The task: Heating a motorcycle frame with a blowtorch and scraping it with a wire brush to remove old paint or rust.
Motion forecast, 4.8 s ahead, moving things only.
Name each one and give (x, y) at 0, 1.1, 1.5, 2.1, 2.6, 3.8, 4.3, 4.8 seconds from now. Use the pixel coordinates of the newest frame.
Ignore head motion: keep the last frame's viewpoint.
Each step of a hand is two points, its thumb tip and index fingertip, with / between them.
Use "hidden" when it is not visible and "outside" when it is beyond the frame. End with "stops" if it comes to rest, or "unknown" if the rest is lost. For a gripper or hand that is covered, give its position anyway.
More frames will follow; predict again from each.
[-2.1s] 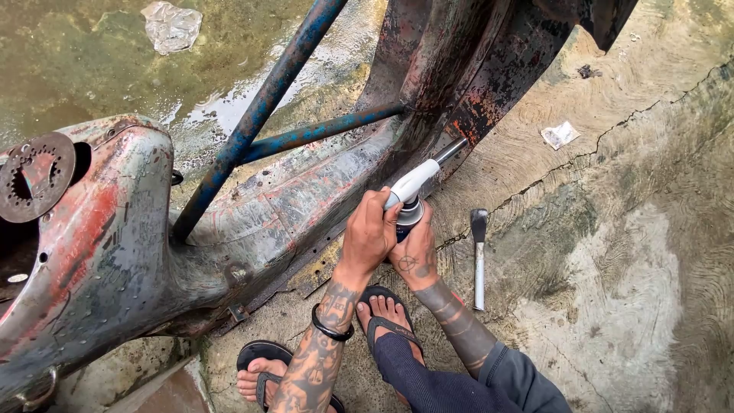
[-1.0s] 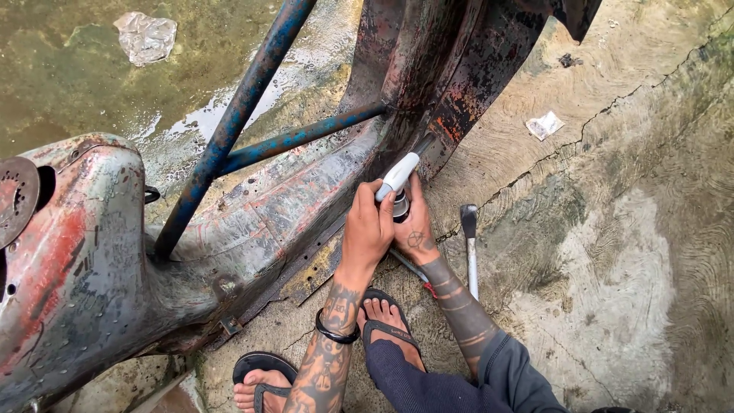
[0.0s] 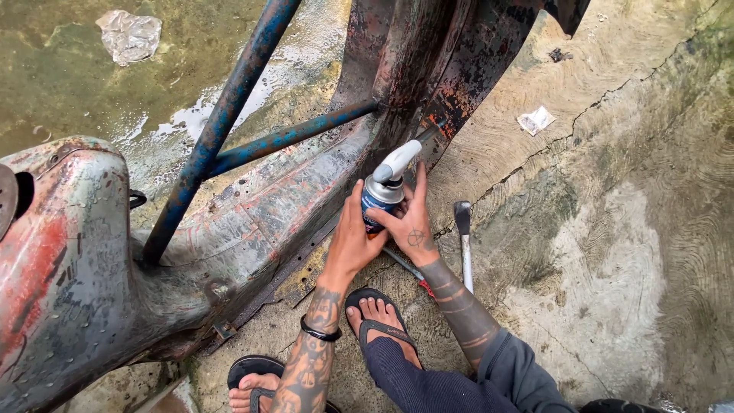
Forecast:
blue butane canister blowtorch with white head: (384, 188) (377, 167) (378, 165) (376, 172) (374, 178) stops
wire brush with red handle: (411, 268) (506, 203) (490, 144) (455, 160) (449, 179) (454, 141) (491, 118) (455, 174)
left hand: (388, 233)/(360, 180) (380, 214)/(352, 161) (379, 212)/(353, 160) (377, 218)/(350, 164) (375, 223)/(347, 167) (376, 221)/(351, 170) (381, 224)/(363, 173) (375, 220)/(357, 167)
right hand: (365, 213)/(420, 164) (524, 242)/(523, 254) (518, 181)/(505, 145) (473, 176)/(482, 175) (470, 210)/(457, 201) (494, 157)/(498, 150) (509, 162)/(507, 136) (480, 219)/(469, 196)

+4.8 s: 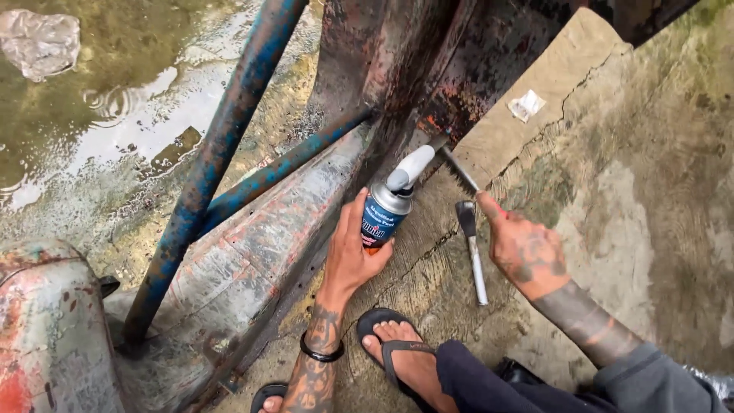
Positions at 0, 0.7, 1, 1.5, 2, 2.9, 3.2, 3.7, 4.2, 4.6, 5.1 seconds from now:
blue butane canister blowtorch with white head: (390, 200) (394, 198) (387, 196) (385, 201) (380, 198) (378, 187) (375, 184) (370, 182) stops
wire brush with red handle: (470, 184) (458, 196) (471, 161) (467, 163) (520, 101) (472, 144) (482, 118) (448, 153) (445, 161) (478, 132) (472, 114)
left hand: (390, 243)/(364, 189) (393, 241)/(370, 187) (388, 241)/(360, 186) (385, 247)/(357, 190) (381, 242)/(351, 186) (388, 233)/(352, 182) (387, 231)/(349, 183) (382, 227)/(342, 179) stops
right hand: (499, 227)/(482, 202) (478, 226)/(463, 209) (499, 210)/(483, 199) (505, 201)/(484, 185) (537, 145)/(526, 119) (495, 194)/(481, 171) (510, 174)/(496, 142) (470, 199)/(459, 169) (482, 189)/(479, 154) (498, 192)/(498, 159) (474, 165)/(478, 132)

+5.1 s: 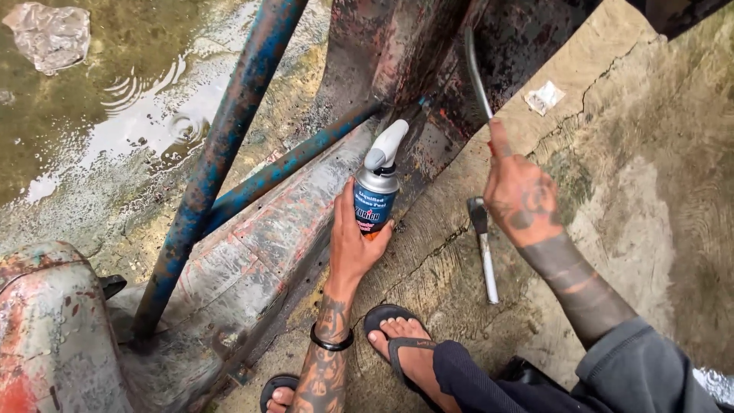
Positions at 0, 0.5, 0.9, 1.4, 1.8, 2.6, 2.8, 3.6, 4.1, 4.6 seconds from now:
blue butane canister blowtorch with white head: (377, 181) (380, 185) (382, 187) (400, 189) (395, 191) (408, 194) (408, 196) (411, 197) (411, 193) (403, 172)
wire brush with red handle: (486, 109) (484, 133) (488, 131) (491, 144) (467, 188) (453, 280) (453, 280) (453, 280) (453, 280) (432, 276)
left hand: (390, 227)/(349, 179) (391, 231)/(351, 181) (394, 229)/(356, 184) (406, 237)/(371, 183) (403, 238)/(365, 180) (411, 238)/(376, 181) (414, 238)/(377, 183) (416, 239)/(377, 185) (414, 237)/(374, 181) (409, 225)/(369, 156)
right hand: (488, 162)/(492, 127) (499, 186)/(493, 152) (510, 178)/(504, 144) (518, 185)/(517, 153) (510, 223)/(491, 205) (417, 217)/(429, 180) (408, 197)/(405, 168) (410, 195)/(413, 180) (422, 196)/(407, 162) (452, 297)/(452, 280)

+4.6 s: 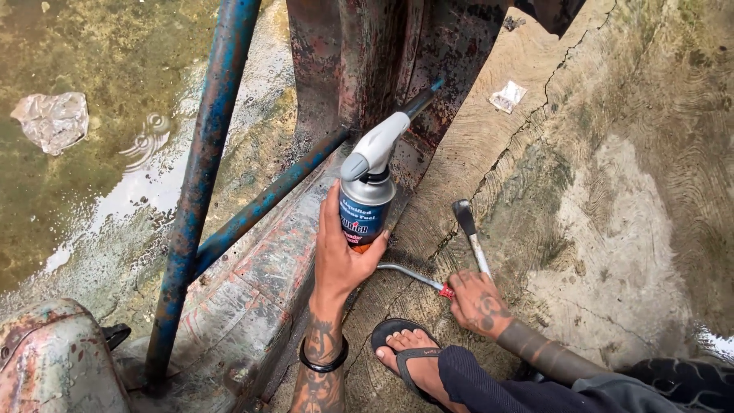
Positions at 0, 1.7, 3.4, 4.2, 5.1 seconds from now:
blue butane canister blowtorch with white head: (368, 189) (358, 188) (375, 195) (374, 194) (368, 166)
wire brush with red handle: (431, 283) (495, 84) (475, 146) (498, 127) (508, 85)
left hand: (383, 237)/(334, 180) (373, 236)/(330, 188) (388, 242)/(345, 190) (391, 240)/(345, 187) (388, 217)/(328, 161)
right hand: (452, 301)/(451, 284) (529, 154)/(508, 111) (524, 197)/(507, 179) (529, 166)/(524, 127) (519, 132)/(522, 90)

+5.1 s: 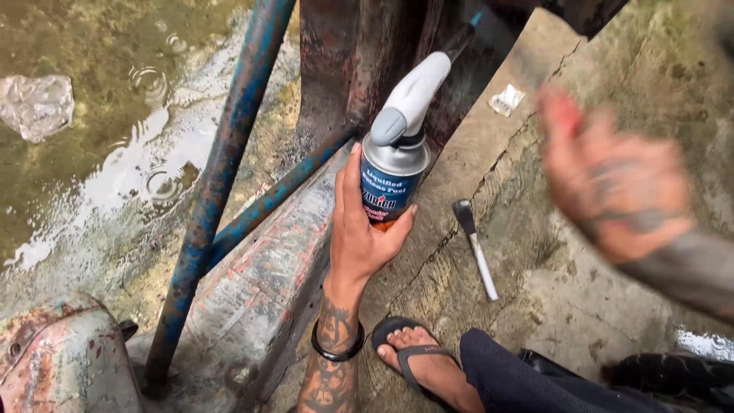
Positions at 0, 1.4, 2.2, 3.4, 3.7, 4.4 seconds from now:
blue butane canister blowtorch with white head: (395, 155) (407, 163) (399, 161) (405, 164) (399, 164) (396, 158)
wire brush with red handle: (539, 78) (530, 90) (508, 112) (509, 107) (517, 100) (547, 35)
right hand: (545, 125)/(547, 85) (551, 134)/(541, 86) (553, 145)/(536, 92) (552, 148)/(536, 99) (557, 131)/(538, 89) (554, 100)/(564, 69)

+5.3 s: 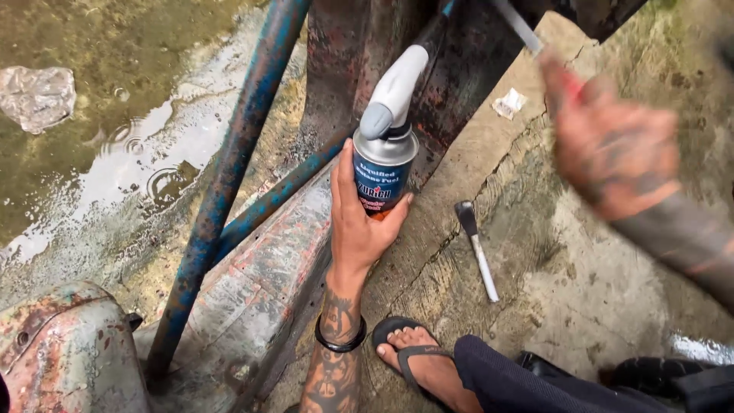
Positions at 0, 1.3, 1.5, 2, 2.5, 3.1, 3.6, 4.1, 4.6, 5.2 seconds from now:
blue butane canister blowtorch with white head: (385, 146) (389, 140) (403, 141) (387, 85) (418, 62) (413, 86) (409, 95) (404, 88) (384, 101) (387, 135)
wire brush with red handle: (530, 40) (541, 49) (528, 85) (501, 135) (562, 71) (546, 79) (498, 119) (531, 102) (485, 140) (478, 134)
left hand: (409, 196)/(350, 144) (405, 194)/(354, 135) (411, 197)/(363, 134) (398, 176)/(354, 97) (417, 162)/(375, 76) (411, 182)/(374, 102) (405, 186)/(367, 102) (389, 181)/(356, 100) (378, 184)/(351, 107) (380, 205)/(360, 142)
right hand: (561, 99)/(541, 62) (568, 112)/(555, 81) (546, 132)/(554, 118) (530, 170)/(522, 154) (583, 110)/(570, 118) (587, 106)/(596, 119) (555, 129)/(539, 112) (564, 114)/(569, 110) (522, 146)/(529, 149) (515, 166)/(507, 151)

